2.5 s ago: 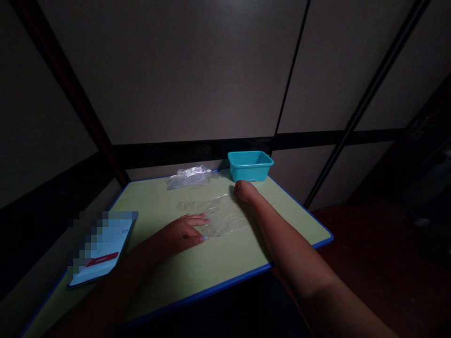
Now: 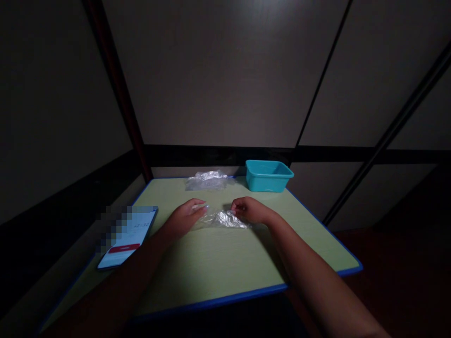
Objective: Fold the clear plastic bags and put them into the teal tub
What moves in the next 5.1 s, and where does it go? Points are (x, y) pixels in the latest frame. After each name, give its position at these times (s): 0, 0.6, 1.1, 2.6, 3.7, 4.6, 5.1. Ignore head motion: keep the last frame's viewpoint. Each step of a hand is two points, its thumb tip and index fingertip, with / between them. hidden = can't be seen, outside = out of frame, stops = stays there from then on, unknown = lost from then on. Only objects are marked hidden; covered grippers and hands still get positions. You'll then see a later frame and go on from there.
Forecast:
left hand: (207, 209)/(206, 205) (202, 212)/(200, 214) (203, 211)/(199, 217) (203, 207)/(202, 208) (206, 219)/(208, 206) (205, 224)/(204, 215) (203, 221)/(206, 217)

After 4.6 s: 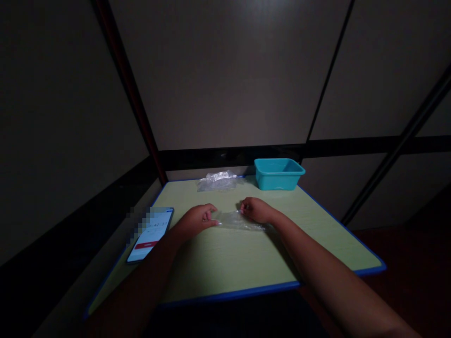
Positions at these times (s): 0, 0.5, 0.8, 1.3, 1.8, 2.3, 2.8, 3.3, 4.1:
clear plastic bag: (229, 221) (229, 221) (228, 222) (226, 224) (229, 225) (232, 224) (233, 225) (240, 223) (240, 226)
left hand: (218, 222)/(217, 214) (216, 220)/(218, 216) (214, 213)/(212, 209) (209, 206)/(212, 205) (225, 225)/(229, 214) (226, 239)/(233, 222) unknown
right hand: (244, 212)/(241, 215) (244, 212)/(241, 215) (243, 214)/(240, 216) (239, 216)/(240, 217) (241, 216)/(240, 217) (243, 216)/(242, 217) (245, 214)/(241, 214) (258, 215)/(262, 218) (259, 216)/(254, 220)

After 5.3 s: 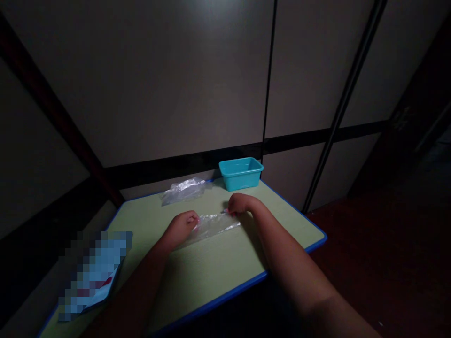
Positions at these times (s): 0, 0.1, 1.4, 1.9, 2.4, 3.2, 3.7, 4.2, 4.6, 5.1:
clear plastic bag: (208, 226) (209, 227) (209, 225) (210, 224) (205, 225) (203, 228) (203, 227) (202, 227) (199, 232) (200, 223)
left hand: (199, 222)/(199, 225) (200, 221)/(199, 225) (198, 219)/(199, 221) (199, 219)/(198, 221) (219, 234)/(223, 217) unknown
right hand: (229, 213)/(231, 217) (230, 213)/(231, 217) (229, 210)/(229, 208) (227, 210)/(229, 206) (227, 210)/(229, 207) (234, 213)/(231, 205) (235, 219)/(228, 211) (238, 204)/(238, 204) (222, 220)/(218, 208) (226, 215)/(224, 203)

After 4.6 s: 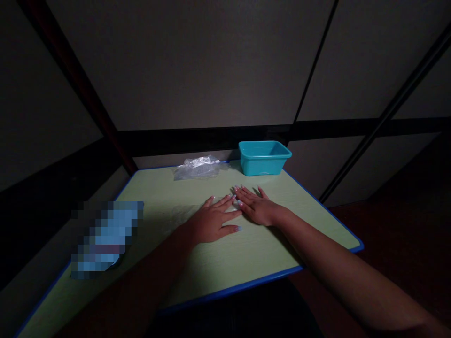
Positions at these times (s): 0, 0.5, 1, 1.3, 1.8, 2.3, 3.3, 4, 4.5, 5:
clear plastic bag: (211, 212) (213, 203) (206, 204) (204, 204) (205, 204) (215, 201) (220, 199) (214, 199) stops
left hand: (238, 230)/(242, 212) (247, 229)/(240, 202) (248, 217)/(238, 193) (245, 220)/(237, 198) (232, 213)/(223, 195) (206, 200)/(196, 187) (202, 196)/(192, 184) (192, 206)/(185, 200) (204, 200)/(206, 204) (210, 225)/(213, 216)

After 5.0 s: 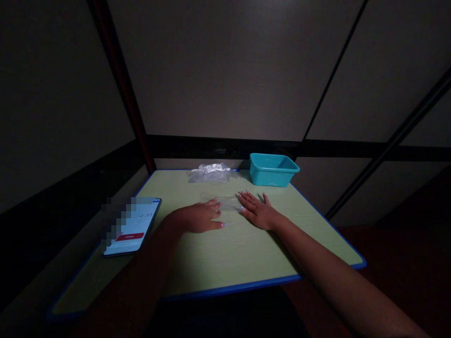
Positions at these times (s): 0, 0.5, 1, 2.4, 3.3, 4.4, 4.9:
left hand: (222, 226)/(223, 219) (212, 225)/(215, 211) unknown

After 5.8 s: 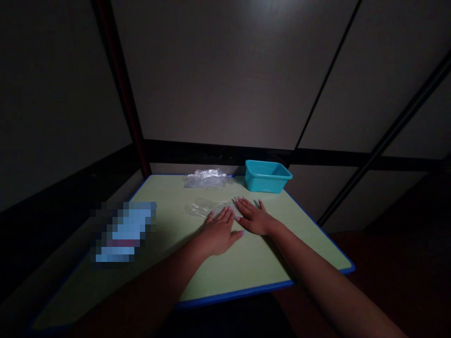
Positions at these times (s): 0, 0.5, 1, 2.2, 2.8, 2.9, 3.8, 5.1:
clear plastic bag: (223, 209) (230, 210) (231, 211) (232, 211) (233, 212) (233, 211) (234, 211) (232, 215)
left hand: (244, 231)/(236, 213) (231, 219)/(225, 205) (216, 207)/(210, 200) (222, 212)/(214, 203) (222, 213)/(214, 203) (222, 213)/(214, 203) (220, 203)/(219, 206) (221, 211)/(217, 214)
right hand: (237, 217)/(235, 200) (260, 205)/(255, 195) (254, 203)/(257, 197) (253, 200)/(254, 202) (253, 209)/(254, 209) (254, 207)/(255, 208) (255, 206)/(258, 208) (256, 205)/(255, 203)

